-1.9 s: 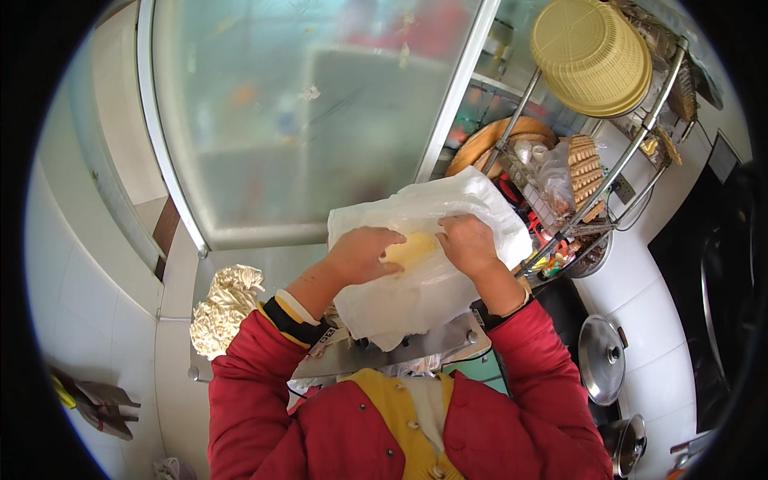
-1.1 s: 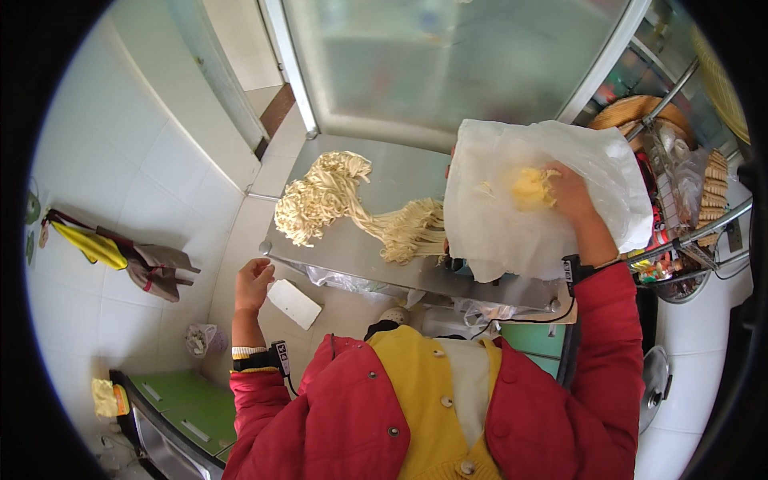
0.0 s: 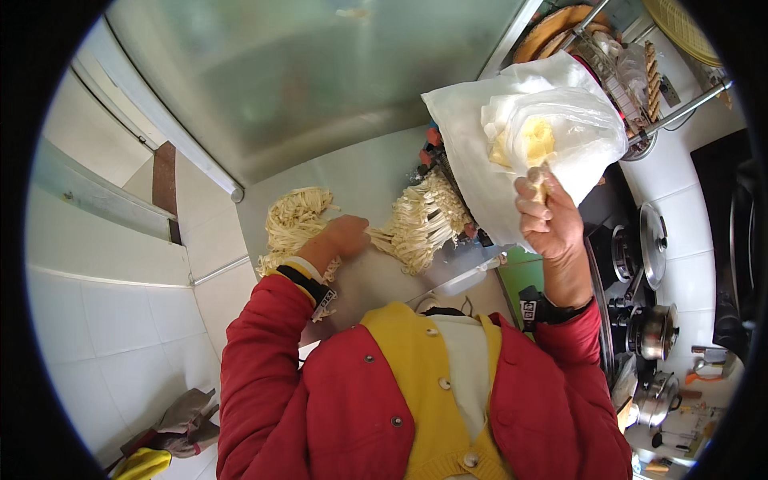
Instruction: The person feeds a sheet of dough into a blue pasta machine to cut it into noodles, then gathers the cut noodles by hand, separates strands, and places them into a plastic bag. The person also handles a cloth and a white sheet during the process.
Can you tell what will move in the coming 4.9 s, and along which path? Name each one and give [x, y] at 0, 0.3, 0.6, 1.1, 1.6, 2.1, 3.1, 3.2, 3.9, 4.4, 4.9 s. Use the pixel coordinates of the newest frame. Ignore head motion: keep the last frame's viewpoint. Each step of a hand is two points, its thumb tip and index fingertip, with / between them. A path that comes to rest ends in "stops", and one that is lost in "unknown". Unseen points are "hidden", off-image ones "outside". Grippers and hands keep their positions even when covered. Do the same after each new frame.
bunch of fresh cut noodles: [374, 236] [356, 236] [353, 220] [344, 195] [319, 233] [293, 236] [302, 232] [298, 237] [296, 262] [306, 265] [302, 262]
left hand: [361, 241]/[359, 236] [338, 243]/[336, 235] [343, 230]/[346, 225] [342, 193]/[352, 193] [305, 177]/[352, 186] [313, 205]/[324, 199] [296, 191]/[301, 173] [300, 198]/[305, 181] [331, 223]/[332, 208] [333, 226]/[336, 201] [324, 221]/[320, 205]
right hand: [547, 171]/[538, 177] [509, 175]/[499, 185] [474, 176]/[467, 191] [420, 172]/[416, 186] [339, 202]/[329, 200] [360, 180]/[352, 177] [395, 162]/[384, 155] [393, 162]/[382, 156] [318, 196]/[306, 194] [317, 173]/[304, 171] [349, 149]/[341, 156]

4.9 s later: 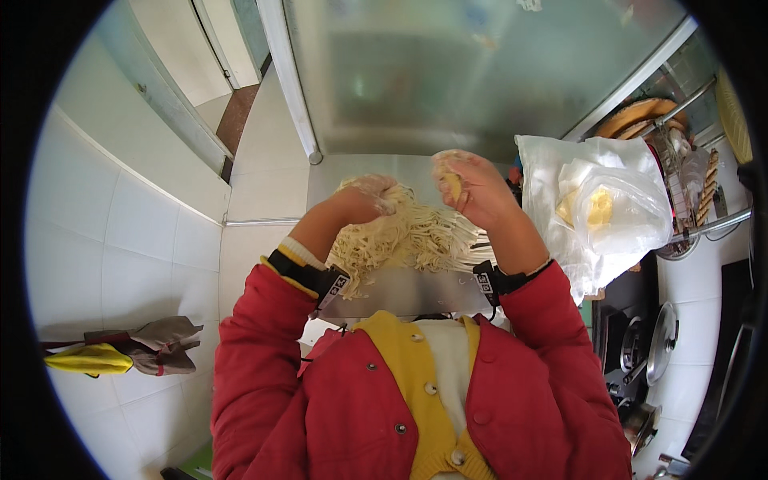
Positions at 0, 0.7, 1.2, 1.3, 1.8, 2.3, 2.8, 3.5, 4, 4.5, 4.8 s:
bunch of fresh cut noodles: [390, 228] [407, 222] [413, 222] [402, 218] [431, 210] [419, 192] [506, 124] [473, 98] [341, 137] [485, 132] [501, 131]
left hand: [397, 210]/[396, 195] [414, 187]/[419, 170] [416, 185]/[419, 178] [409, 177]/[413, 174] [436, 170]/[451, 187] [463, 115]/[460, 118] outside unknown
right hand: [449, 156]/[439, 159] [422, 198]/[415, 196] [429, 193]/[434, 201] [432, 190]/[437, 201] [443, 172]/[438, 174] [468, 156]/[449, 156] [486, 161]/[447, 144] [425, 184]/[402, 189] [439, 227]/[437, 215] [569, 75]/[547, 71] [588, 42]/[567, 43]

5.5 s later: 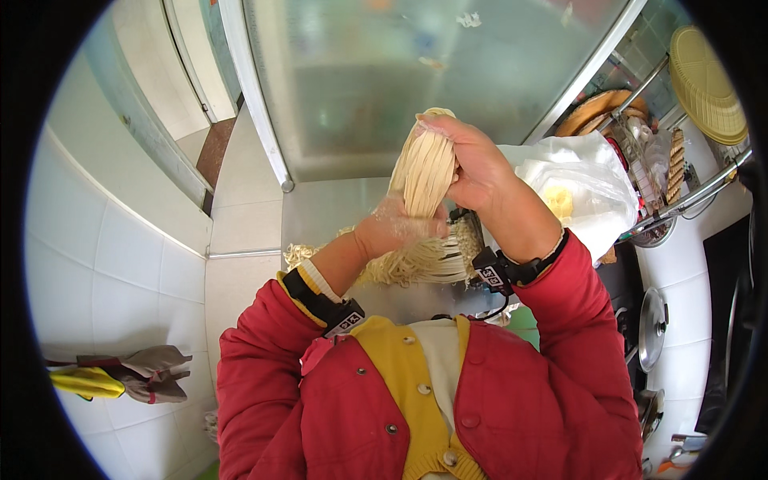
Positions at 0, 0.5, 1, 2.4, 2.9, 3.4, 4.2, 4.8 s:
bunch of fresh cut noodles: [426, 174] [416, 208] [412, 173] [402, 167] [397, 205] [404, 232] [402, 225] [392, 215]
left hand: [440, 227]/[440, 221] [410, 261]/[419, 256] [455, 73]/[452, 91] [364, 20]/[383, 29] [372, 130]/[417, 147] [391, 157]/[423, 180] [370, 162]/[418, 180] [367, 172]/[411, 182]
right hand: [426, 113]/[422, 122] [425, 141]/[426, 148] [442, 153]/[407, 175] [431, 226]/[415, 184] [428, 187]/[414, 175] [429, 187]/[414, 173] [428, 195]/[409, 186] [405, 217]/[405, 206]

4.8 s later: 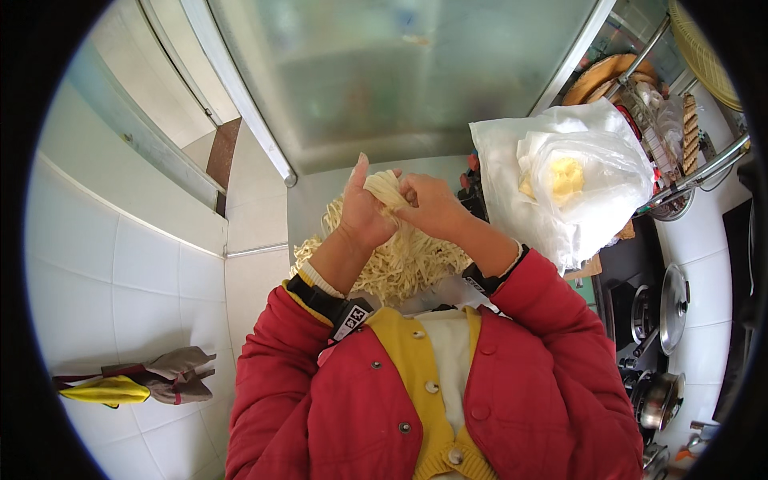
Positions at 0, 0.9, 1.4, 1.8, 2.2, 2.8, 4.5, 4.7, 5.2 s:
bunch of fresh cut noodles: [390, 202] [382, 197] [385, 194] [387, 214] [401, 203] [417, 196] [404, 164] [405, 202] [386, 234]
left hand: [360, 160]/[407, 166] [354, 159]/[379, 160] [344, 169]/[385, 173] [358, 178]/[385, 183] [360, 200]/[370, 203] [408, 222]/[415, 204] outside [407, 114]/[413, 96] [385, 191]/[383, 189]
right hand: [403, 203]/[403, 192] [387, 226]/[379, 193] [396, 213]/[384, 186] [408, 232]/[393, 217] [430, 205]/[417, 198] [433, 196]/[425, 180] outside [403, 97]/[395, 98] [392, 201]/[407, 207]

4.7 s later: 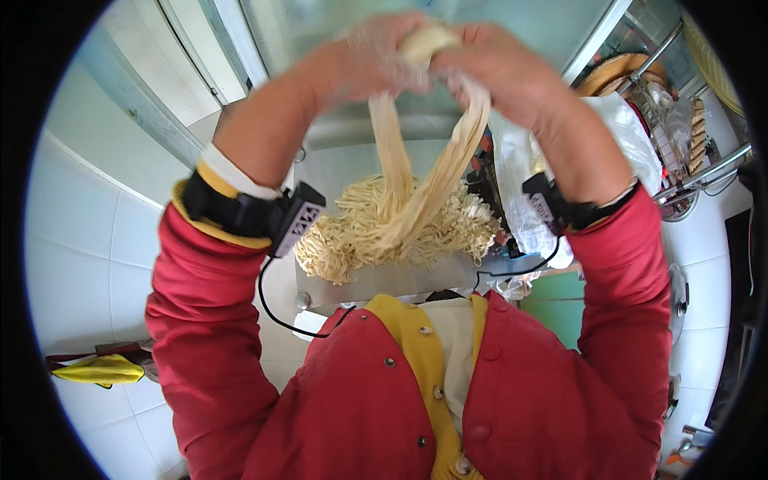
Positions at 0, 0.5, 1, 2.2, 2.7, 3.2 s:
bunch of fresh cut noodles: [426, 168] [398, 208] [401, 209] [398, 101] [315, 118] [290, 138]
left hand: [433, 81]/[438, 66] [398, 164]/[396, 163] [388, 162]/[392, 166] outside unknown
right hand: [431, 64]/[421, 65] [407, 173]/[421, 181] [425, 176]/[420, 161] [388, 195]/[354, 148] [343, 237]/[315, 201] [382, 196]/[366, 178]

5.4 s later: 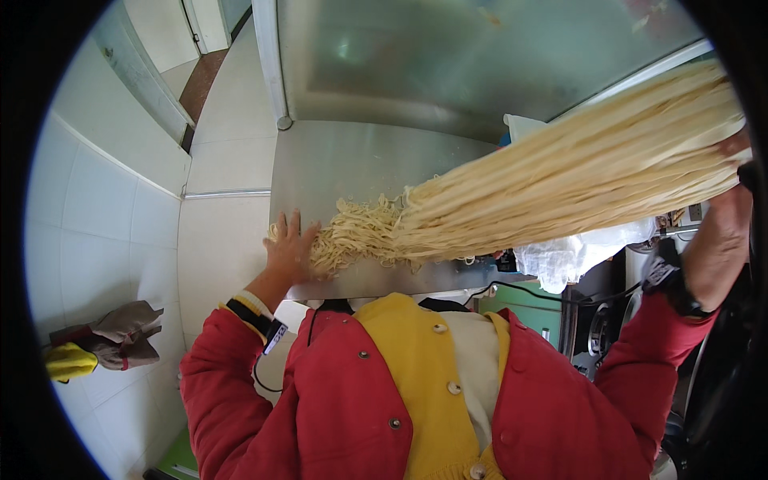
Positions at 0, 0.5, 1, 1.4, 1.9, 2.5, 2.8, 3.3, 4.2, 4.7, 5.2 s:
bunch of fresh cut noodles: [528, 192] [493, 202] [483, 204] [499, 202] [495, 194] [503, 194] [497, 192] [498, 209] [533, 199] [564, 152] [452, 181]
left hand: [321, 260]/[318, 226] [385, 242]/[391, 223] [325, 176]/[321, 147] [400, 197]/[414, 173] [451, 191]/[460, 170] [313, 155]/[304, 124] [381, 201]/[388, 172] [291, 162]/[273, 132] [374, 251]/[386, 193] [412, 165]/[409, 93] [486, 174]/[496, 105]
right hand: [737, 129]/[714, 94] [606, 183]/[591, 156] [575, 221]/[578, 191] [544, 251]/[558, 222] [529, 254]/[536, 230] [533, 242]/[538, 223] [530, 232]/[543, 211] [556, 255]/[592, 211] [689, 172]/[672, 137] [735, 130]/[694, 80] [485, 145]/[476, 120]

